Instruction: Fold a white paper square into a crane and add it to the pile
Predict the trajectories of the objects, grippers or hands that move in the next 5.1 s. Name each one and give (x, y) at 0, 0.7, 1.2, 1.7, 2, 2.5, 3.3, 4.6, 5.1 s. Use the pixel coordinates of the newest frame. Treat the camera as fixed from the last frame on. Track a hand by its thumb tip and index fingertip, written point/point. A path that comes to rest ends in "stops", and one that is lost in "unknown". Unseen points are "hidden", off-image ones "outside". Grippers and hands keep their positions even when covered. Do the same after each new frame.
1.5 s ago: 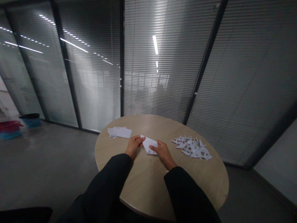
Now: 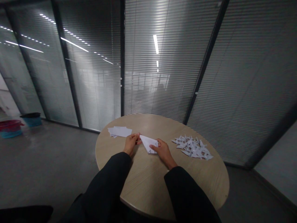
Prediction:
partly folded white paper: (149, 145) (148, 147) (148, 149) (149, 149) (148, 149) (148, 148) (151, 156) (154, 149) (151, 150)
left hand: (141, 133)/(141, 136) (142, 132)/(140, 137) (146, 137)/(142, 141) (148, 139)/(146, 144) (148, 138)/(147, 142) (149, 140)/(147, 145) (154, 149)/(152, 154) (153, 147)/(155, 139) (151, 144)/(154, 143)
right hand: (149, 146)/(152, 144) (147, 149)/(150, 145) (146, 151)/(147, 149) (146, 151)/(147, 149) (146, 150)/(146, 149) (149, 144)/(149, 148) (153, 142)/(153, 143) (160, 139)/(158, 140) unknown

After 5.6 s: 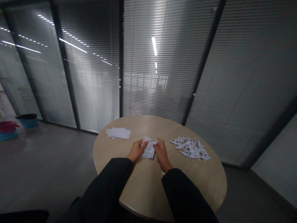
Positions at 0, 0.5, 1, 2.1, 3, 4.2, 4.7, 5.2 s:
partly folded white paper: (149, 149) (145, 147) (145, 150) (142, 147) (145, 151) stops
left hand: (148, 141)/(148, 147) (143, 137)/(145, 143) (146, 141)/(145, 142) (144, 139)/(142, 139) (147, 140)/(146, 142) (142, 136)/(143, 141) (146, 139)/(144, 144) (148, 141)/(144, 145)

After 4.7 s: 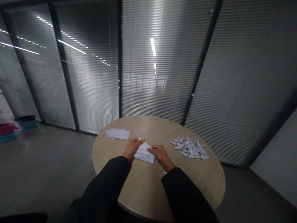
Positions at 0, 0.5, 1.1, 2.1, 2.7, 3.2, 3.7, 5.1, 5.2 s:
partly folded white paper: (145, 152) (145, 153) (145, 154) (144, 152) (144, 151) (145, 151) (147, 150) (147, 143) (148, 143)
left hand: (145, 140)/(144, 145) (147, 142)/(144, 145) (148, 147)/(145, 147) (147, 143)/(145, 145) (147, 142)/(144, 144) (144, 138)/(146, 143) (140, 138)/(144, 141) (146, 144)/(145, 142) (147, 145)/(146, 142)
right hand: (147, 149)/(147, 152) (147, 150)/(147, 152) (147, 148)/(149, 149) (147, 147)/(149, 150) (147, 146)/(148, 148) (148, 147)/(147, 150) (151, 144)/(150, 147) stops

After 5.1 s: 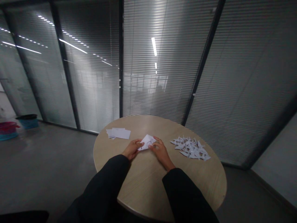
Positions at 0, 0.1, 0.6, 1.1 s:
left hand: (146, 143)/(145, 142) (147, 144)/(146, 142) (150, 147)/(148, 144) (150, 148)/(148, 147)

